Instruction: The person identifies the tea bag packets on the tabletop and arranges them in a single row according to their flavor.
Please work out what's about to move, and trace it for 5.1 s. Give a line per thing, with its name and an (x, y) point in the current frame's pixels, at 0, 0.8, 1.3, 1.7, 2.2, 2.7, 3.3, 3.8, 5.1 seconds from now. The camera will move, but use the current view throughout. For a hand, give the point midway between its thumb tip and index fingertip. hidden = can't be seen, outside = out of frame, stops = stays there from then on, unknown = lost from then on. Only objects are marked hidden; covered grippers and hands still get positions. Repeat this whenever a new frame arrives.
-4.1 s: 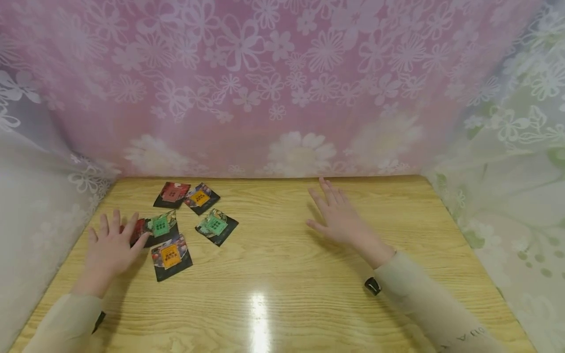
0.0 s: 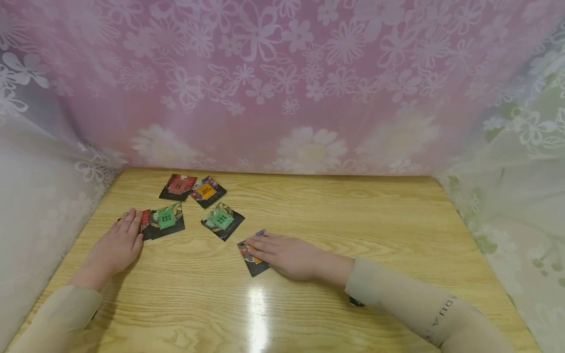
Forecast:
orange-label tea bag packet: (257, 253) (309, 230) (342, 219) (363, 213) (382, 212) (389, 213) stops
right hand: (263, 255) (314, 234) (345, 222) (364, 216) (384, 215) (391, 215) (389, 211) (352, 203) (253, 191)

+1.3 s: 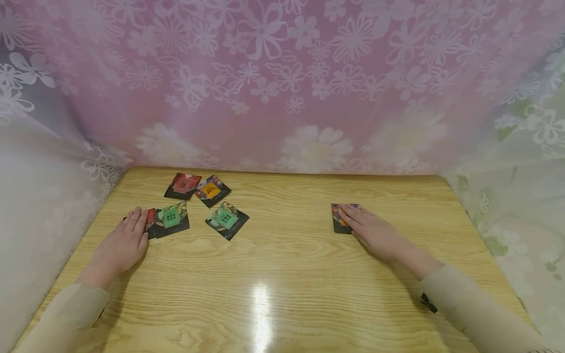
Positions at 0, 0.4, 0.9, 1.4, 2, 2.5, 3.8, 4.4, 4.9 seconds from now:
orange-label tea bag packet: (347, 219) (369, 214) (389, 212) (396, 213) stops
right hand: (350, 222) (370, 217) (390, 215) (398, 216) (396, 212) (357, 203) (257, 190) (219, 197) (216, 203)

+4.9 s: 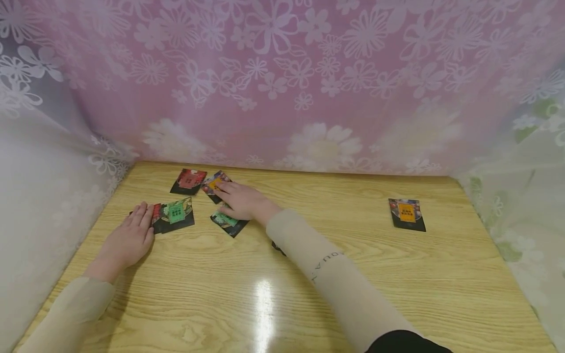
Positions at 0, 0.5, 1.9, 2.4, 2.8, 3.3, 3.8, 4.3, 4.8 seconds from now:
orange-label tea bag packet: (218, 186) (242, 183) (268, 192) (299, 195) (323, 200) (345, 207) (358, 209) (362, 209) (363, 210)
right hand: (222, 200) (246, 196) (266, 197) (296, 198) (319, 202) (344, 208) (356, 209) (360, 210) (361, 211)

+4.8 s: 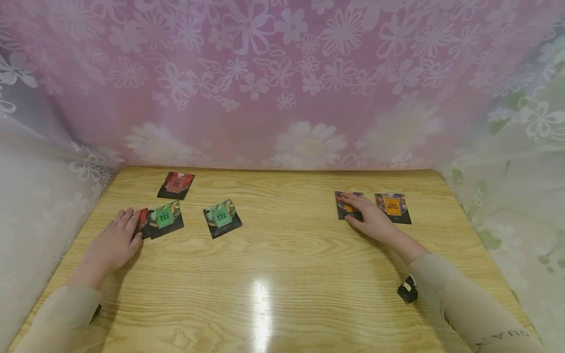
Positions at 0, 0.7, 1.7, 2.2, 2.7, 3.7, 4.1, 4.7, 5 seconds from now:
green-label tea bag packet: (222, 218) (222, 218) (238, 210) (259, 205) (281, 204) (311, 204) stops
left hand: (149, 221) (200, 215) (249, 213) (269, 208) (291, 205) (321, 206) unknown

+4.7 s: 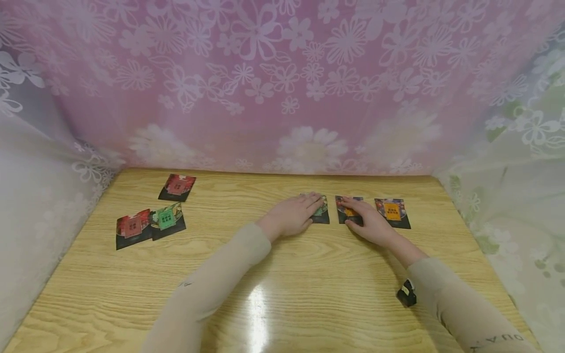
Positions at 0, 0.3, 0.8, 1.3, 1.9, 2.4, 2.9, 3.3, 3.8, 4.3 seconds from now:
green-label tea bag packet: (168, 221) (168, 221) (168, 221) (168, 221) (168, 219) (172, 218) (197, 216) (222, 211) (250, 205) (270, 205)
left hand: (324, 209) (307, 209) (257, 209) (214, 216) (182, 217) (184, 219) (209, 217) (234, 211) (263, 206) (282, 205)

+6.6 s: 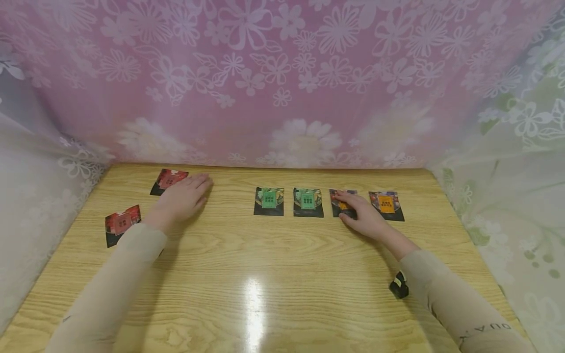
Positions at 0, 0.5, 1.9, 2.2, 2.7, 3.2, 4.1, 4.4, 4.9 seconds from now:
red-label tea bag packet: (169, 181) (170, 181) (182, 189) (190, 191) (203, 193) (216, 195) (224, 198) stops
left hand: (217, 190) (195, 186) (197, 189) (204, 191) (217, 193) (230, 196) (238, 198) stops

